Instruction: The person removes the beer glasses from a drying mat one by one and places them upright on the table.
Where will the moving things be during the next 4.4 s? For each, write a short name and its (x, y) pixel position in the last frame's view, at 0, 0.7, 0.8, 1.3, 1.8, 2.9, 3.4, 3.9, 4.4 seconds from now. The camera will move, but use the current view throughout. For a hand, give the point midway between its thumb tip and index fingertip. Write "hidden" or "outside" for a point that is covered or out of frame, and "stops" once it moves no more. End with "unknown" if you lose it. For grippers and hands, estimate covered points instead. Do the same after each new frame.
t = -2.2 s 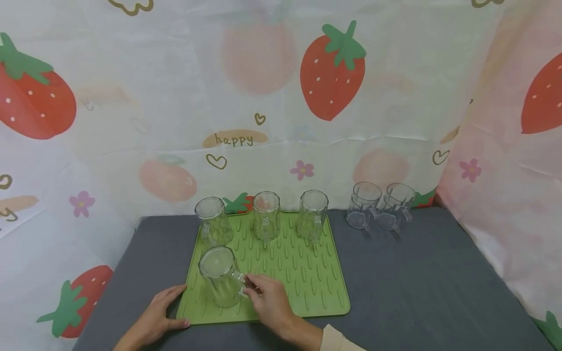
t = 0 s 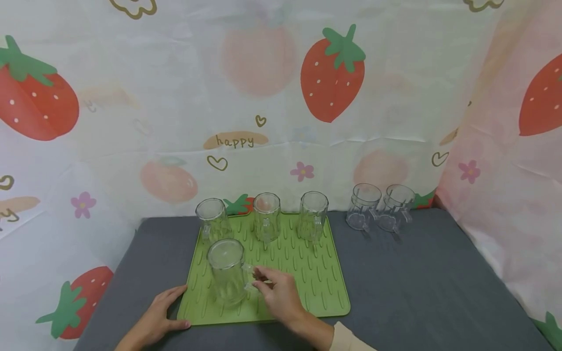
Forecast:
clear glass beer mug: (228, 272) (244, 262) (248, 259) (262, 251) (273, 245) (306, 244) (311, 244) (314, 240) (313, 234)
right hand: (250, 268) (265, 259) (268, 257) (283, 250) (294, 245) (325, 244) (330, 244) stops

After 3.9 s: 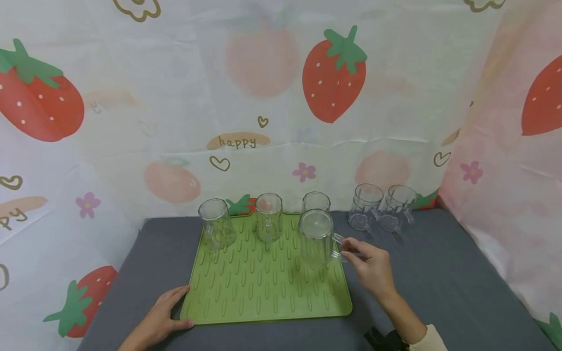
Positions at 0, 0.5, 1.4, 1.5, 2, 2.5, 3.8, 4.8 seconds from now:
clear glass beer mug: (316, 240) (315, 234) (312, 231) (311, 232) (308, 235) (302, 238) (295, 241) (291, 248)
left hand: (197, 294) (197, 294) (207, 273) (209, 269) (224, 256) (237, 241) (271, 226) (283, 229)
right hand: (334, 243) (335, 241) (335, 242) (334, 242) (331, 242) (326, 243) (320, 248) (317, 254)

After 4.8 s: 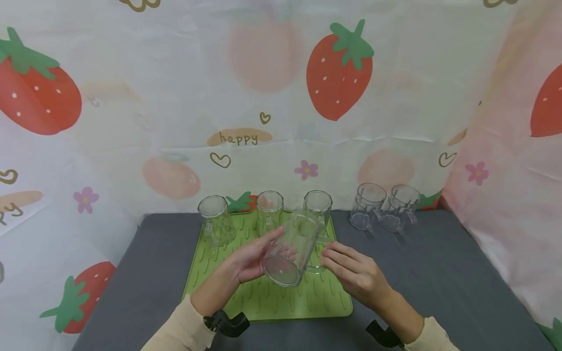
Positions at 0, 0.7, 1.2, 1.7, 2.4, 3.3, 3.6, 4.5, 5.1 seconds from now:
clear glass beer mug: (292, 249) (291, 248) (290, 247) (288, 240) (285, 237) (285, 244) (288, 248) (291, 259) (294, 262)
left hand: (284, 228) (283, 229) (282, 227) (280, 229) (277, 225) (276, 231) (278, 235) (283, 243) (284, 246)
right hand: (318, 255) (316, 256) (317, 256) (317, 252) (322, 244) (324, 239) (323, 239) (321, 241) (321, 247)

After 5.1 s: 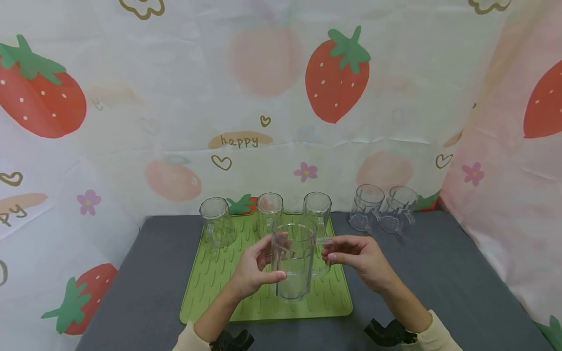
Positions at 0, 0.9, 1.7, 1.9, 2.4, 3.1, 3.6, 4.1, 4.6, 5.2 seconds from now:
clear glass beer mug: (294, 261) (295, 258) (322, 223) (330, 215) (352, 196) (380, 182) (403, 173) (420, 170) (428, 171) (442, 177)
left hand: (285, 246) (284, 245) (252, 249) (241, 250) (220, 253) (205, 262) (197, 277) (197, 288) (197, 294) (197, 294)
right hand: (321, 246) (322, 244) (347, 221) (353, 214) (371, 200) (395, 189) (414, 183) (429, 182) (437, 182) (446, 189)

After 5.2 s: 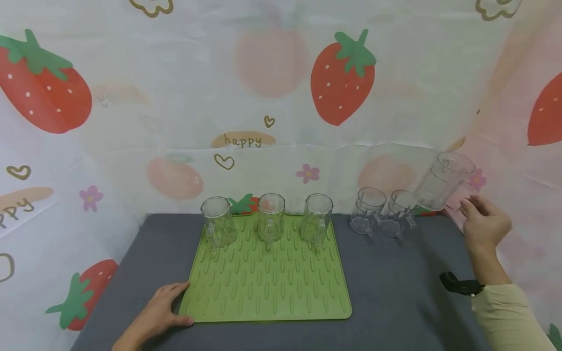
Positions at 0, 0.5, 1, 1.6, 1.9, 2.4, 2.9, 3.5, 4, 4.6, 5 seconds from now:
clear glass beer mug: (444, 181) (449, 188) (446, 198) (436, 210) (433, 215) (428, 216) stops
right hand: (449, 194) (452, 199) (448, 210) (436, 218) (434, 224) (428, 227) (425, 228) (429, 232) (420, 228) (367, 219) (337, 222)

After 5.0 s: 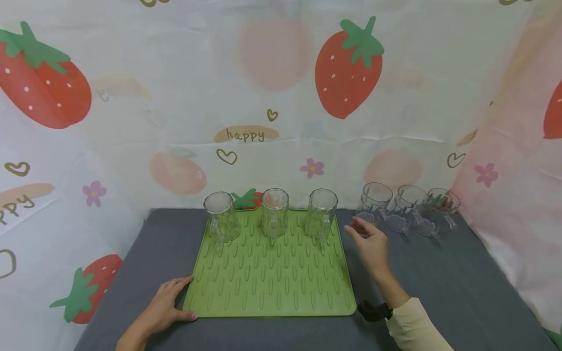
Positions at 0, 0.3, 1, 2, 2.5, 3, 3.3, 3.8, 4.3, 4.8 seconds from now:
clear glass beer mug: (321, 214) (321, 214) (321, 214) (319, 217) (321, 220) (320, 222) (317, 223) (311, 225) (306, 225) (304, 221)
right hand: (341, 219) (329, 223) (317, 223) (323, 225) (328, 229) (329, 234) (329, 235) stops

